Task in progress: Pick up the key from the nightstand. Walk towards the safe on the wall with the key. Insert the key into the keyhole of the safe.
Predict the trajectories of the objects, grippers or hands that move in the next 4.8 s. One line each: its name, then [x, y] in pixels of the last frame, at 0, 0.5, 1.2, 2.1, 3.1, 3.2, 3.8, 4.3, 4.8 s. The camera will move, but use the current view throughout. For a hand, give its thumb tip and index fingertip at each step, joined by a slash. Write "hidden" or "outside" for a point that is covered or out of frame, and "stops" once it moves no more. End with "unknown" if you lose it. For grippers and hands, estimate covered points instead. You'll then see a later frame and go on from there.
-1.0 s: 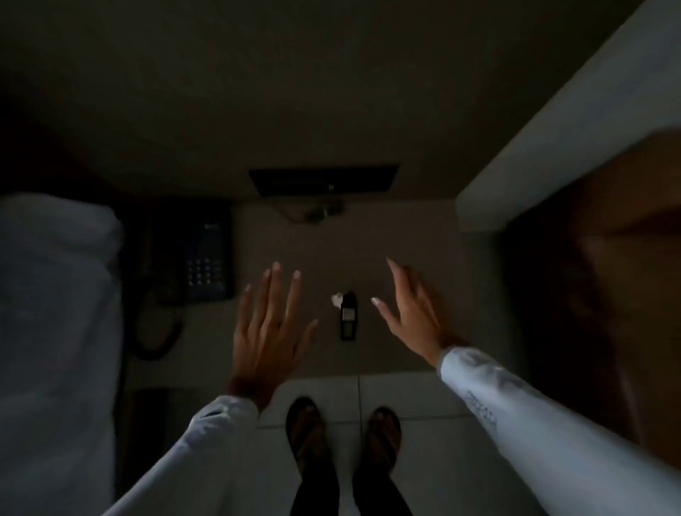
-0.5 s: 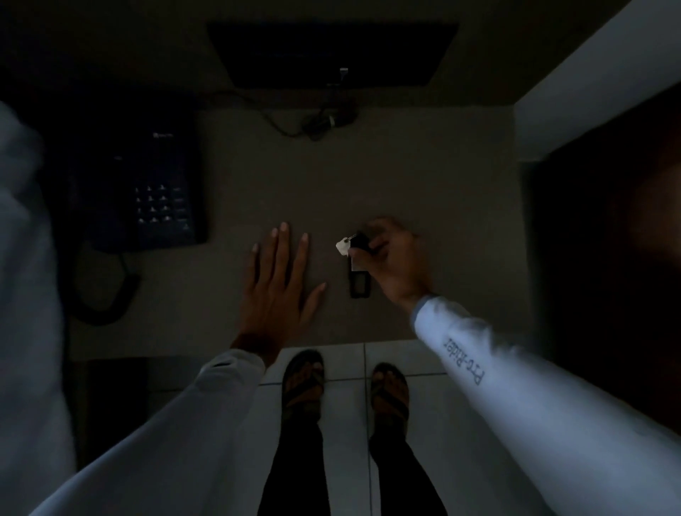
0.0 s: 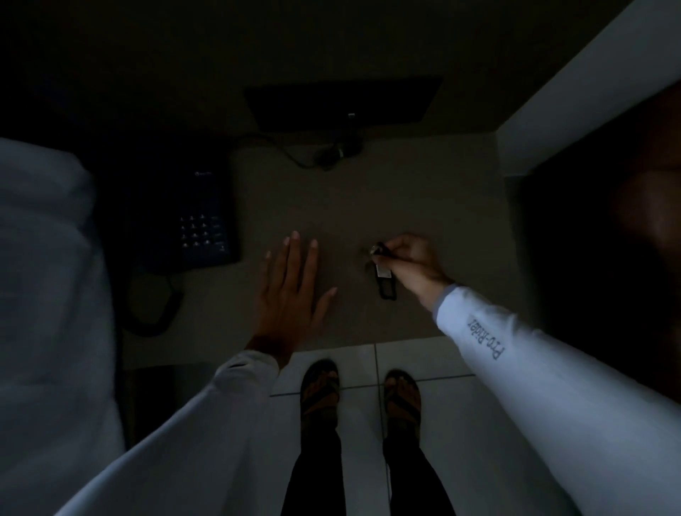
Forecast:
key with black keychain tag: [384, 270] outside hidden hidden hidden hidden hidden hidden hidden
left hand: [329, 282]/[304, 243] [436, 19]/outside unknown
right hand: [375, 261]/[382, 250] [589, 12]/outside unknown

